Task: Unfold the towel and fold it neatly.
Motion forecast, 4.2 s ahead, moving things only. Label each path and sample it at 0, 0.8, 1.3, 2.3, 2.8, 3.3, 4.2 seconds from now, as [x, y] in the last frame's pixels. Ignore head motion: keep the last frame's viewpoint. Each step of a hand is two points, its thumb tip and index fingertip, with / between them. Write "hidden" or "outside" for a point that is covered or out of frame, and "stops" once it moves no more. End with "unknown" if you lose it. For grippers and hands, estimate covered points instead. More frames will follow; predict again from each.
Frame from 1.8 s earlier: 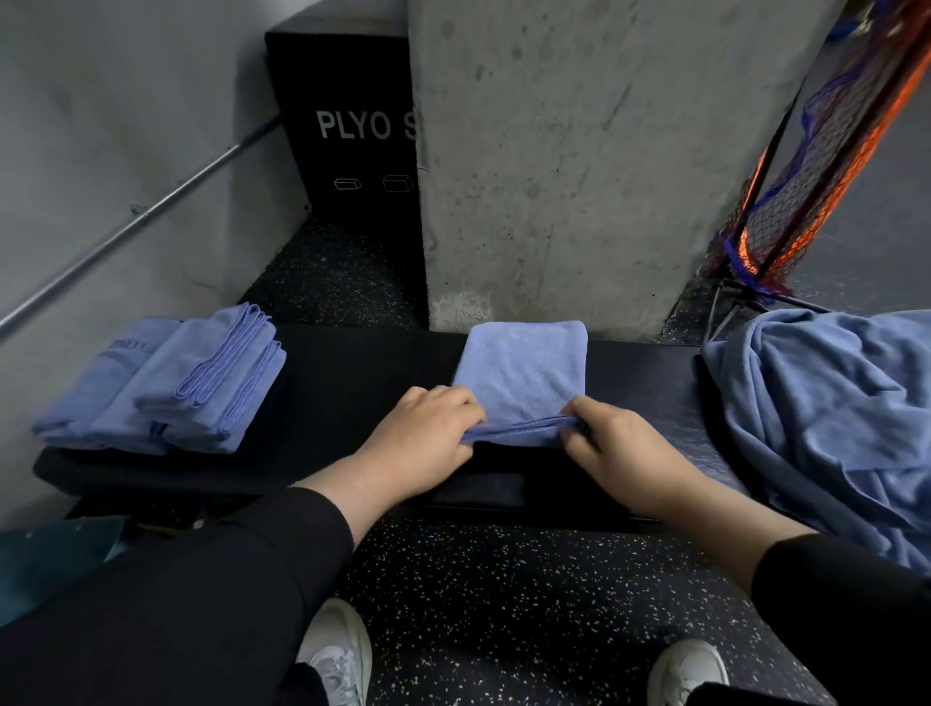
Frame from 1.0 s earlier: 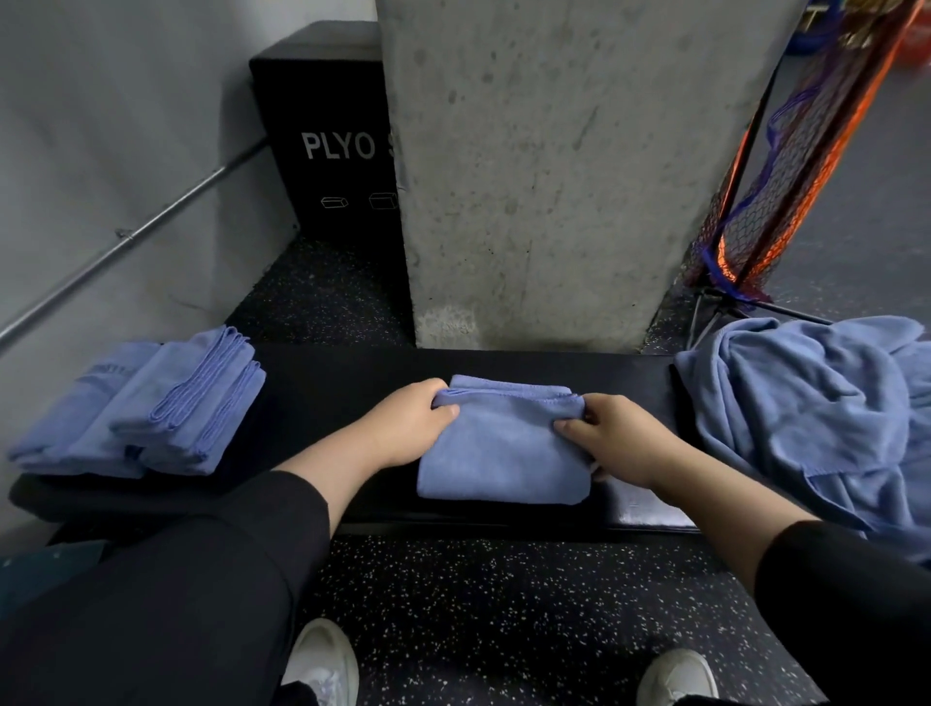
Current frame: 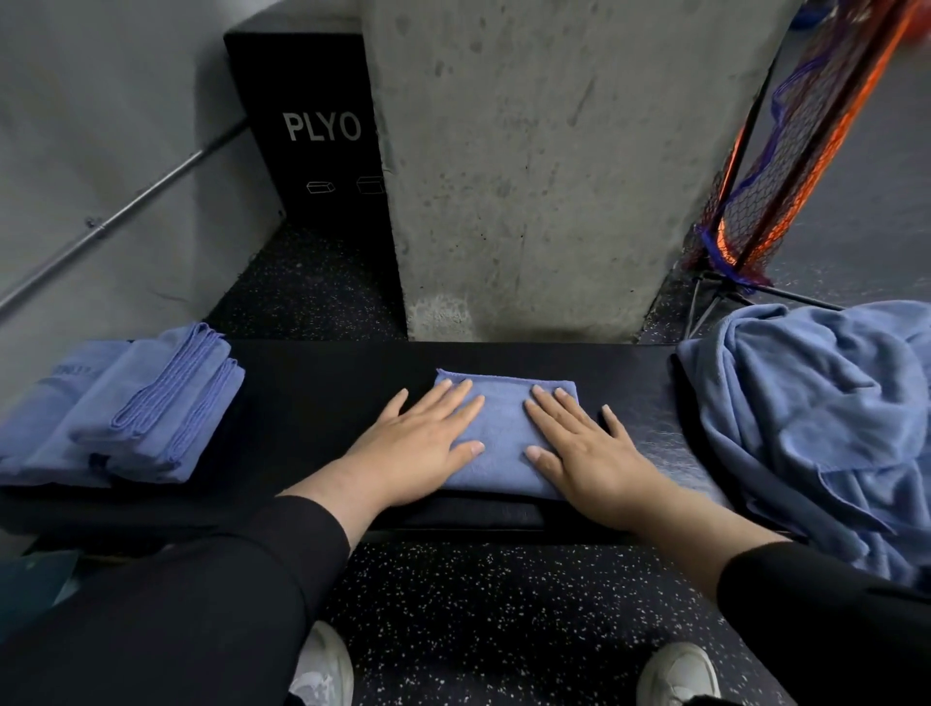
blue microfiber towel: [505, 432] [509, 424] [512, 421] [489, 388] [397, 380] [211, 350] [56, 380]
left hand: [478, 440]/[480, 390] [465, 448]/[460, 444] [465, 400]/[455, 389] [462, 408]/[448, 375] [361, 393]/[359, 383] [143, 370]/[149, 382] [32, 421]/[11, 441]
right hand: [535, 450]/[528, 398] [548, 452]/[562, 444] [553, 406]/[567, 390] [538, 335]/[525, 362] [444, 336]/[442, 342] [288, 303]/[272, 302] [110, 324]/[128, 331]

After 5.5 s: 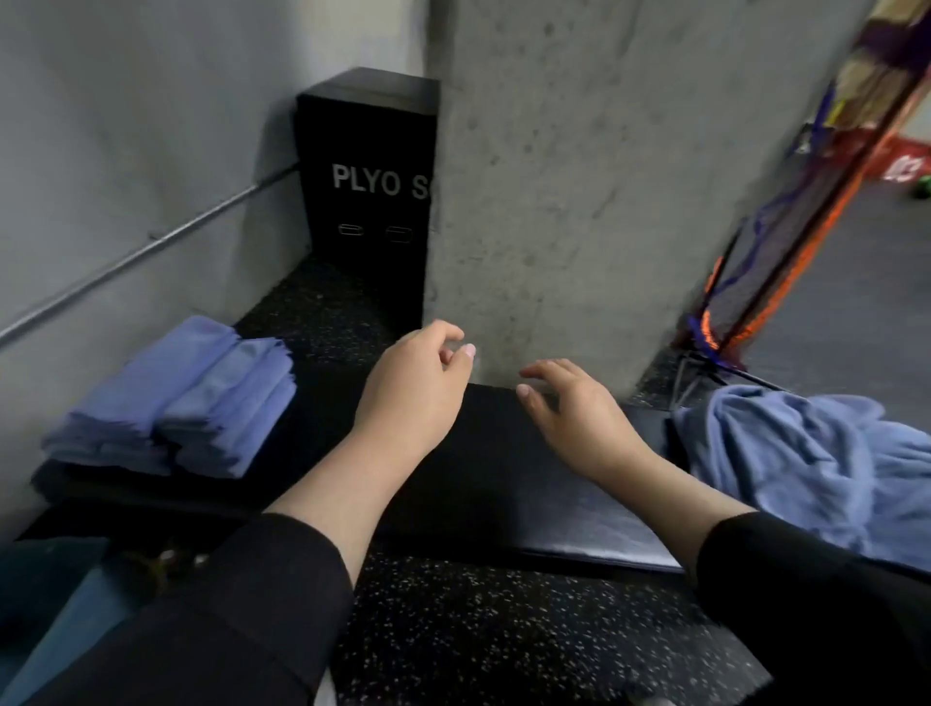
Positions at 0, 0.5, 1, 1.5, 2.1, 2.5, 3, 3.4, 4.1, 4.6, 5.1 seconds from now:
blue towel with Yoga Fitness logo: hidden hidden [810, 486] [780, 454] [583, 417] [536, 416] [547, 400] [494, 358] [450, 433] [455, 434] [523, 420]
crumpled blue towel: hidden hidden hidden [789, 541] [623, 529] [552, 520] [546, 512] [546, 512] [563, 508] [543, 488] [758, 420]
left hand: [465, 341]/[461, 329] [632, 422]/[619, 411] [658, 435]/[644, 423] [645, 424]/[632, 410] [562, 396]/[555, 408] [471, 346]/[471, 368] [488, 308]/[506, 315] [403, 280]/[422, 272] [460, 354]/[451, 352] [466, 419]/[457, 409] [498, 373]/[495, 357]
right hand: [521, 390]/[522, 378] [711, 425]/[706, 413] [789, 476]/[800, 476] [800, 390]/[807, 401] [599, 334]/[595, 347] [555, 342]/[559, 360] [581, 366]/[584, 375] [541, 437]/[552, 413] [524, 435]/[533, 400] [550, 394]/[537, 397] [815, 377]/[791, 363]

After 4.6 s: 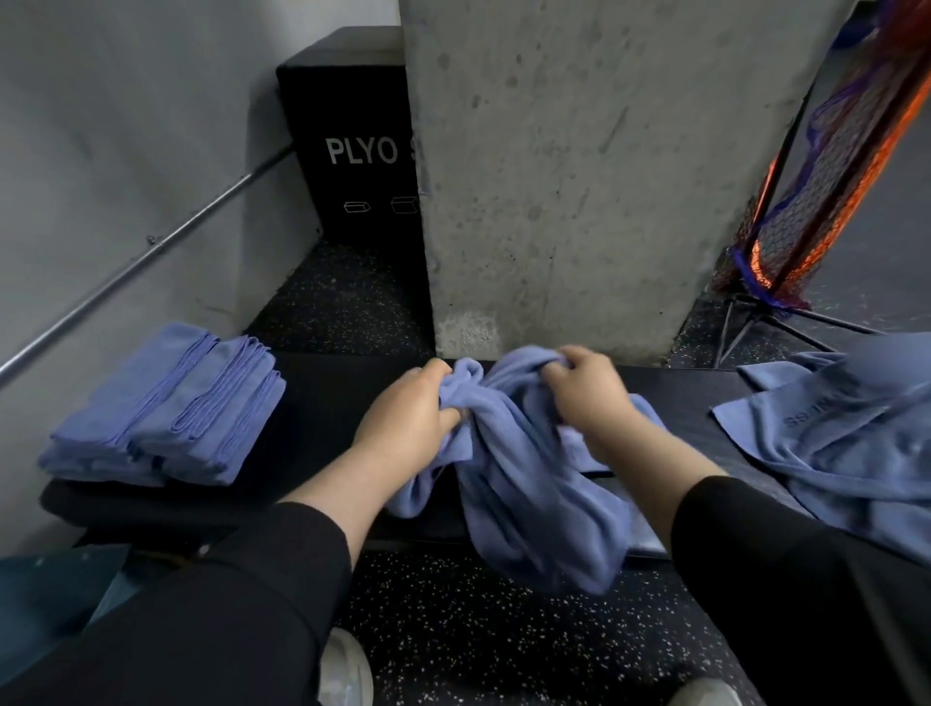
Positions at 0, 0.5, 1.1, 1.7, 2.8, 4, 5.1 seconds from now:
blue towel with Yoga Fitness logo: [444, 422] [512, 403] [540, 407] [495, 427] [507, 425] [512, 455] [529, 417]
crumpled blue towel: [550, 473] [817, 379] [791, 422] stops
left hand: [455, 404]/[444, 395] [478, 352]/[472, 333] [521, 347]/[523, 336] [476, 330]/[488, 353] [468, 415]/[462, 411] [494, 395]/[498, 414] [434, 325]/[447, 322]
right hand: [551, 367]/[537, 371] [887, 318]/[852, 302] [523, 414]/[537, 336] [466, 385]/[494, 354] [534, 433]/[547, 427] [521, 385]/[512, 404] [622, 326]/[604, 349]

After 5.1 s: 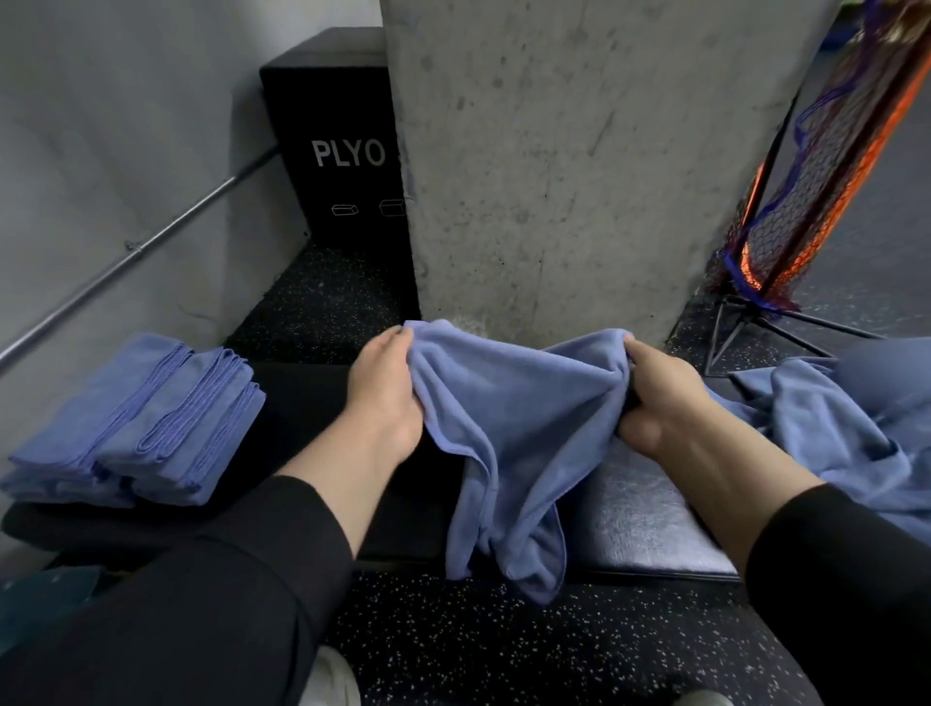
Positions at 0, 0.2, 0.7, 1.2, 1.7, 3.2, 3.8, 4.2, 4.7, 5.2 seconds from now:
blue towel with Yoga Fitness logo: [516, 429] [509, 453] [506, 444] [504, 446] [506, 448] [494, 457] [519, 505] [506, 483] [501, 465] [496, 499]
left hand: [418, 335]/[431, 332] [454, 383]/[463, 384] [433, 380]/[446, 391] [411, 402]/[426, 390] [400, 440]/[407, 390] [394, 510]/[391, 527] [412, 523]/[371, 531] [387, 401]/[397, 420] [408, 393]/[397, 419] [387, 467]/[361, 496]
right hand: [612, 334]/[593, 359] [554, 377]/[543, 392] [569, 355]/[557, 380] [573, 429]/[569, 437] [590, 449]/[599, 428] [621, 514]/[622, 519] [635, 527]/[654, 552] [634, 404]/[626, 422] [588, 418]/[606, 433] [611, 543]/[609, 548]

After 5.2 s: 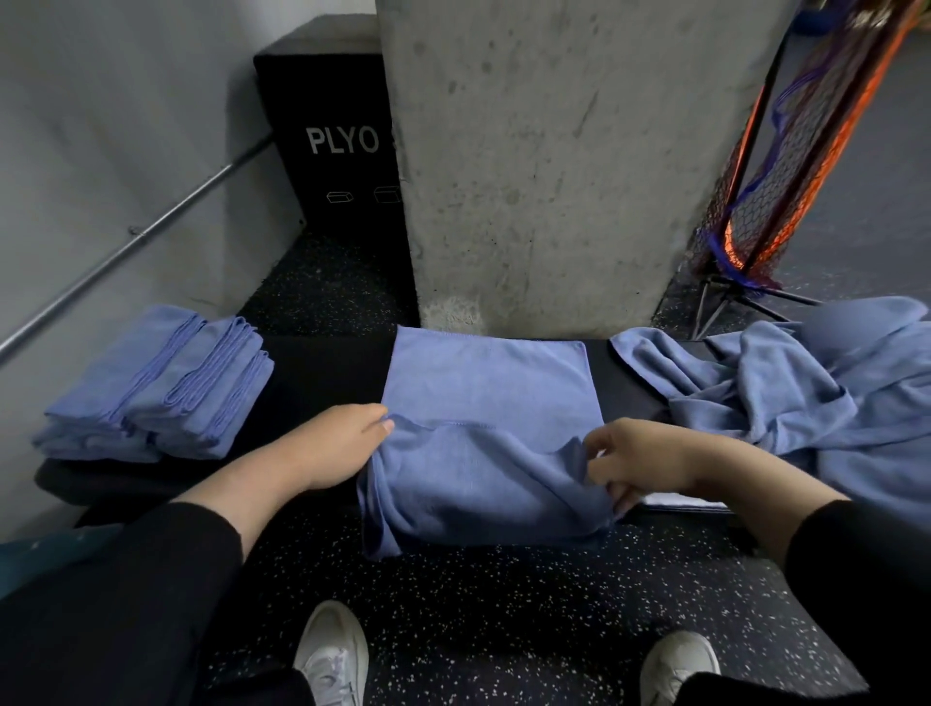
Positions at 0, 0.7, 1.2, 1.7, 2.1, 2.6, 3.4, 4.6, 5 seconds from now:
blue towel with Yoga Fitness logo: [489, 444] [487, 416] [481, 442] [491, 430] [488, 435] [483, 413] [516, 362] [484, 403] [485, 389]
left hand: [390, 419]/[367, 444] [400, 329]/[398, 352] [388, 359]/[379, 382] [396, 350]/[388, 355] [402, 369]/[413, 358] [392, 345]/[363, 347] [302, 204]/[338, 225] [398, 397]/[370, 416] [396, 368]/[409, 370]
right hand: [592, 480]/[590, 484] [578, 343]/[585, 357] [579, 374]/[592, 382] [590, 359]/[600, 356] [573, 379]/[570, 361] [572, 340]/[611, 345] [693, 200]/[699, 216] [568, 387]/[590, 382] [562, 384]/[588, 403]

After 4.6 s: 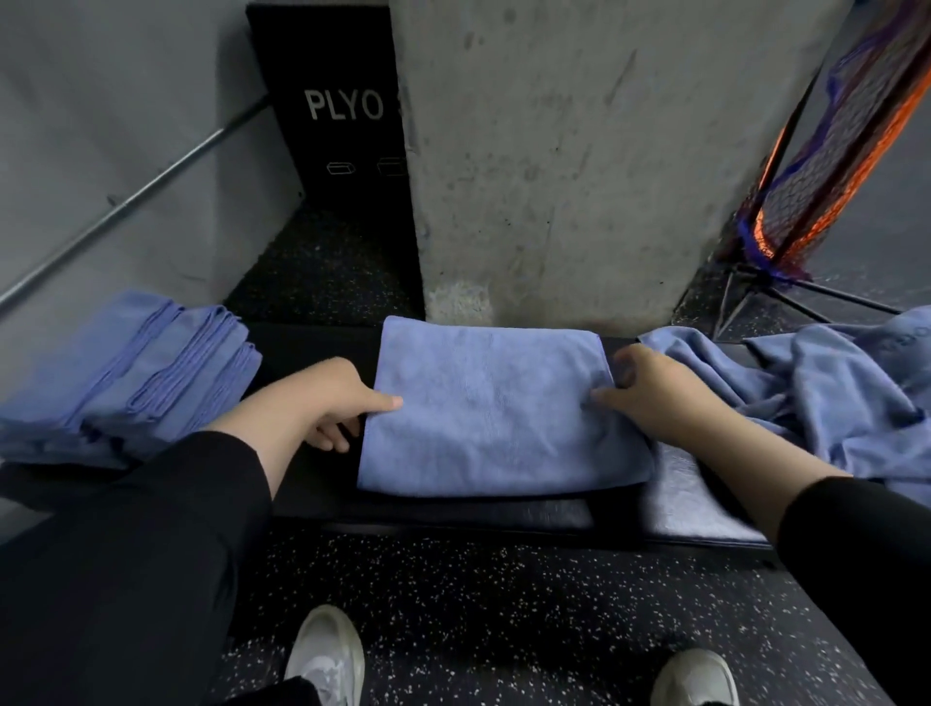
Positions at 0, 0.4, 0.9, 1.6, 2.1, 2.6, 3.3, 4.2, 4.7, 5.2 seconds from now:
blue towel with Yoga Fitness logo: [498, 410] [501, 397] [505, 408] [502, 426] [496, 465] [487, 475] [466, 468] [470, 424] [485, 408] [501, 462]
left hand: [400, 401]/[368, 420] [399, 370]/[413, 373] [391, 425]/[392, 388] [387, 516]/[409, 480] [358, 463]/[330, 488] [346, 420]/[339, 436] [374, 413]/[381, 403] [374, 467]/[377, 451] [399, 489]/[412, 443] [445, 421]/[450, 435]
right hand: [593, 395]/[619, 389] [588, 393]/[618, 416] [601, 410]/[628, 425] [643, 519]/[631, 500] [643, 468]/[655, 493] [606, 397]/[612, 420] [528, 436]/[543, 430] [443, 560]/[445, 497] [481, 459]/[489, 474] [557, 427]/[570, 450]

